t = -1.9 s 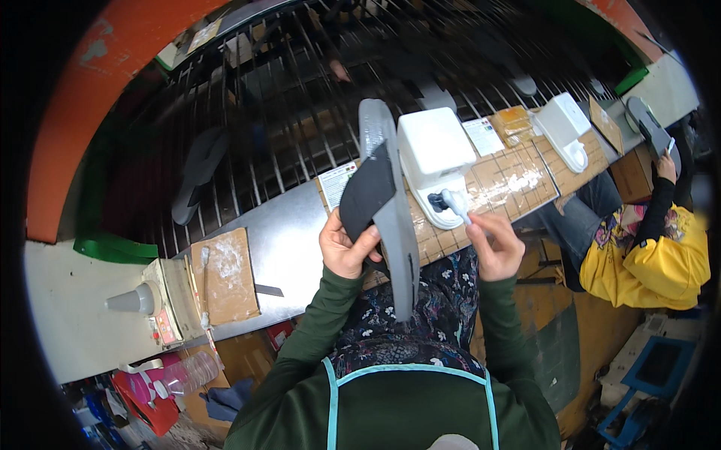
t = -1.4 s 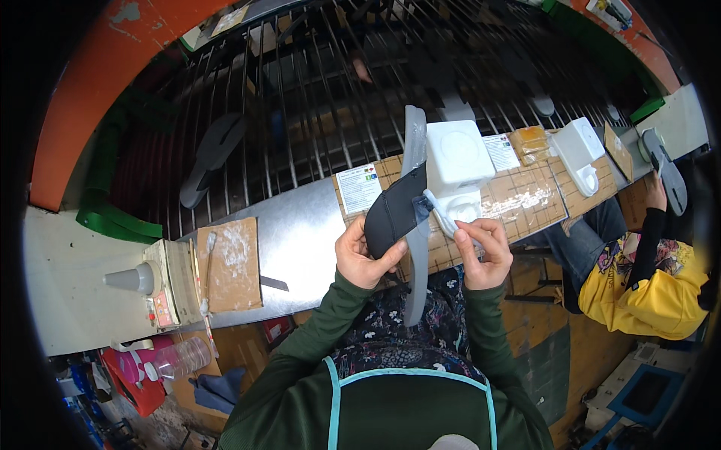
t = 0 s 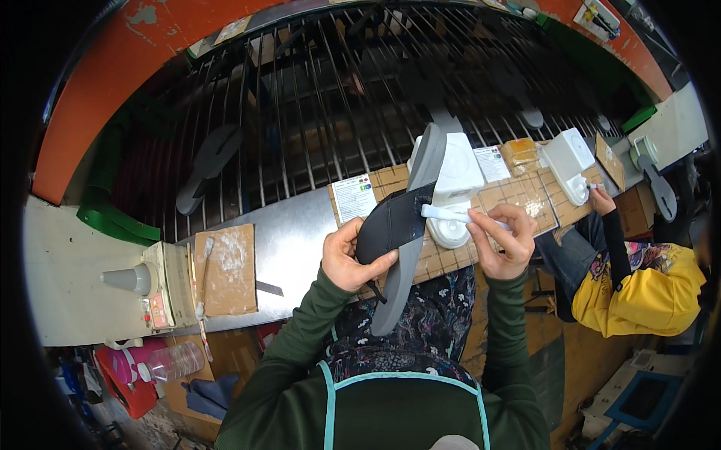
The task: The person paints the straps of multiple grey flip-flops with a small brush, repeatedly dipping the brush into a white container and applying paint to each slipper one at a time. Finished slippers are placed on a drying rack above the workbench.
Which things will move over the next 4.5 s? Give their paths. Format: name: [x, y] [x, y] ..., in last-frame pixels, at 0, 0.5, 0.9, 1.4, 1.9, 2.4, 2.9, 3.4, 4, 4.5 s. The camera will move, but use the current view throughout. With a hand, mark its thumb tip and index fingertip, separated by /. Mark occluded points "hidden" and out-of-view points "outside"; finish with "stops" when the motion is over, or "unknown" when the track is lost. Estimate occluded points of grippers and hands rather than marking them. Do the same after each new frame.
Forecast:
grey flip-flop with black strap: [408, 228] [410, 223] [407, 221] [404, 217] [403, 213] [404, 218] [403, 216] [401, 210] [393, 220] [384, 209]
small white brush: [453, 215] [451, 225] [448, 230] [444, 234] [447, 223] [450, 224] [443, 235] [437, 247] [428, 246] [427, 239]
left hand: [394, 255]/[384, 235] [392, 251]/[379, 235] [391, 244]/[377, 228] [387, 236]/[375, 219] [387, 237]/[373, 220] [390, 238]/[375, 222] [386, 233]/[374, 215] [384, 222]/[373, 207] [375, 237]/[364, 187] [367, 223]/[347, 186]
right hand: [467, 227]/[473, 210] [468, 232]/[470, 216] [466, 235]/[468, 218] [462, 238]/[464, 222] [467, 236]/[472, 218] [468, 235]/[475, 218] [461, 243]/[464, 227] [454, 254]/[457, 239] [443, 242]/[443, 227] [441, 256]/[439, 244]

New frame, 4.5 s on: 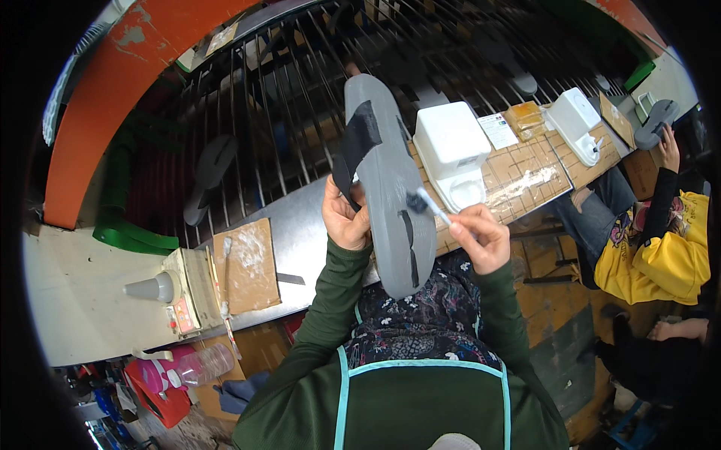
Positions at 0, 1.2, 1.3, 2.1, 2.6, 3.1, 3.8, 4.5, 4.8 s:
grey flip-flop with black strap: [390, 186] [399, 181] [399, 177] [393, 163] [389, 152] [393, 148] [390, 145] [393, 151] [394, 144]
small white brush: [437, 211] [457, 221] [457, 217] [459, 226] [457, 219] [462, 199] [461, 203] [446, 171] [439, 160]
left hand: [374, 201]/[351, 168] [407, 221]/[376, 190] [407, 219]/[376, 187] [395, 194]/[362, 167] [389, 167]/[361, 143] [389, 162]/[361, 136] [381, 146]/[356, 130] [376, 136]/[366, 137] [375, 131]/[368, 145]
right hand: [453, 227]/[450, 215] [472, 231]/[477, 216] [472, 231]/[477, 216] [469, 234]/[471, 220] [465, 226]/[465, 212] [471, 210]/[473, 193] [469, 212]/[471, 198] [461, 185]/[465, 167] [457, 174]/[458, 155]

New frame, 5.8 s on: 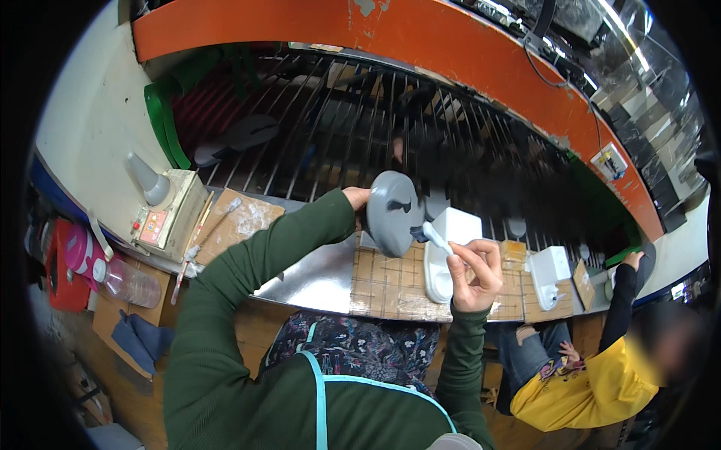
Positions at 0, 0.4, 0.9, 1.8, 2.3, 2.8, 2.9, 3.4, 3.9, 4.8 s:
grey flip-flop with black strap: [394, 214] [375, 206] [386, 242] [333, 143] [323, 143] [327, 146] stops
grey flip-flop with black strap: [443, 179] [443, 179] [443, 179] [443, 179] [443, 179] [443, 179] [443, 179] [440, 180] [421, 215] [414, 233]
small white brush: [443, 243] [383, 280] [436, 206] [481, 310] [490, 325] [488, 327] [486, 327] [489, 322] [463, 306] [457, 297]
left hand: [391, 195]/[399, 201] [358, 216]/[371, 207] [366, 250]/[379, 213] [318, 149]/[323, 153] [347, 136]/[339, 146] [362, 134]/[344, 147] [365, 138]/[343, 148] [428, 202]/[401, 178] [344, 256]/[350, 222] [336, 244]/[348, 220]
right hand: [442, 258]/[449, 245] [393, 290]/[404, 277] [441, 228]/[451, 218] [482, 316]/[483, 309] [489, 330]/[491, 325] [483, 332]/[486, 325] [484, 331]/[486, 326] [488, 327]/[490, 320] [467, 318]/[470, 315] [464, 306]/[466, 304]

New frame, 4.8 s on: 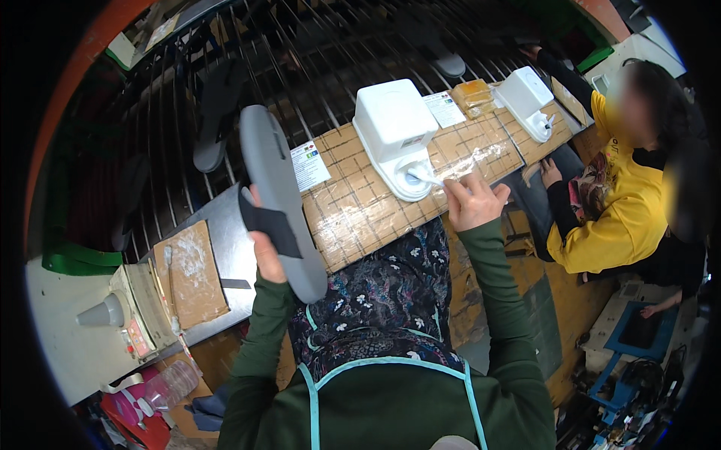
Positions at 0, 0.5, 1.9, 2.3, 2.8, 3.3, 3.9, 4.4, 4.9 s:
grey flip-flop with black strap: [281, 205] [321, 207] [372, 201] [381, 202] [379, 205] [356, 213] [355, 216] [346, 221] [344, 215]
small white brush: [434, 181] [442, 193] [422, 126] [440, 130] [444, 140] [433, 147] [432, 150] [430, 156] [421, 167]
left hand: [256, 230]/[258, 186] [263, 242]/[295, 201] [352, 263]/[361, 202] [354, 277]/[362, 204] [348, 275]/[377, 226] [336, 260]/[363, 210] [326, 247]/[347, 198] [327, 242]/[351, 195] [324, 233]/[346, 187]
right hand: [449, 188]/[450, 184] [451, 196]/[446, 198] [435, 145]/[435, 131] [451, 142]/[454, 126] [454, 152]/[456, 134] [444, 158]/[447, 140] [443, 159]/[444, 141] [447, 162]/[448, 148] [440, 171]/[439, 157]

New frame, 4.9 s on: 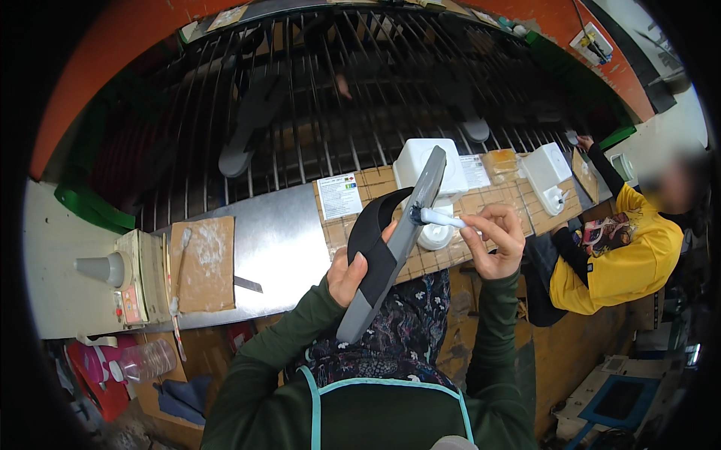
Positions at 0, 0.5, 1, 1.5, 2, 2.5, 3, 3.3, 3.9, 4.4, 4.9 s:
grey flip-flop with black strap: [392, 247] [391, 243] [388, 238] [388, 241] [377, 231] [383, 233] [384, 235] [383, 234] [382, 226] [390, 228] [388, 249]
small white brush: [451, 220] [441, 226] [433, 233] [435, 216] [412, 269] [410, 254] [422, 244] [420, 251] [415, 264] [424, 243] [430, 245]
left hand: [359, 259]/[380, 223] [356, 246]/[380, 214] [352, 238]/[380, 205] [323, 221]/[390, 215] [322, 216]/[374, 203] [355, 236]/[369, 202] [357, 239]/[374, 209] [356, 238]/[375, 206] [353, 226]/[372, 196] [340, 219]/[382, 205] [349, 286]/[369, 230]
right hand: [465, 227]/[467, 215] [454, 236]/[458, 220] [448, 241]/[451, 225] [451, 228]/[454, 216] [426, 272]/[425, 260] [419, 269]/[423, 257] [435, 257]/[441, 242] [434, 263]/[438, 248] [429, 272]/[432, 258] [429, 265]/[432, 251] [440, 258]/[441, 246]

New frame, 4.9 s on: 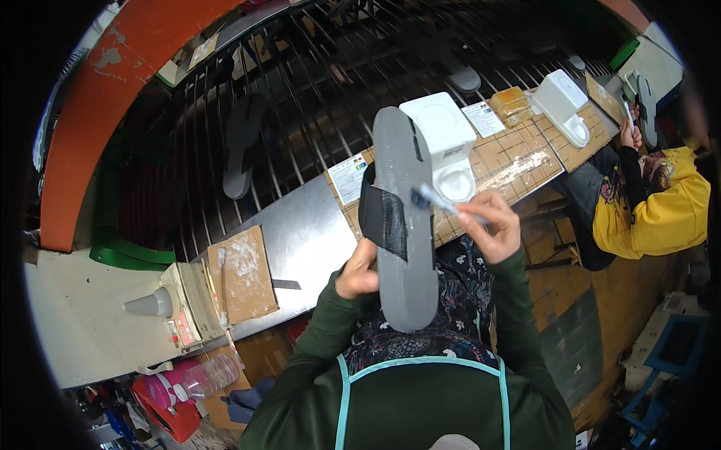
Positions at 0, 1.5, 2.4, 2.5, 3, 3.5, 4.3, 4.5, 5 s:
grey flip-flop with black strap: [402, 219] [373, 194] [376, 197] [376, 197] [372, 190] [366, 185] [373, 174] [380, 178] [391, 178]
small white brush: [447, 206] [442, 226] [444, 235] [444, 236] [444, 236] [446, 236] [446, 206] [447, 201] [443, 184]
left hand: [365, 265]/[384, 205] [407, 262]/[365, 176] [406, 268]/[366, 174] [406, 267]/[364, 173] [400, 257]/[357, 162] [393, 241]/[348, 149] [390, 199]/[359, 151] [384, 188]/[368, 159] [379, 175]/[392, 175]
right hand: [461, 217]/[459, 204] [462, 238]/[461, 223] [464, 243]/[463, 225] [464, 243]/[463, 225] [463, 242]/[463, 226] [462, 243]/[463, 226] [464, 217]/[462, 197] [464, 211]/[462, 190] [461, 196]/[458, 175]

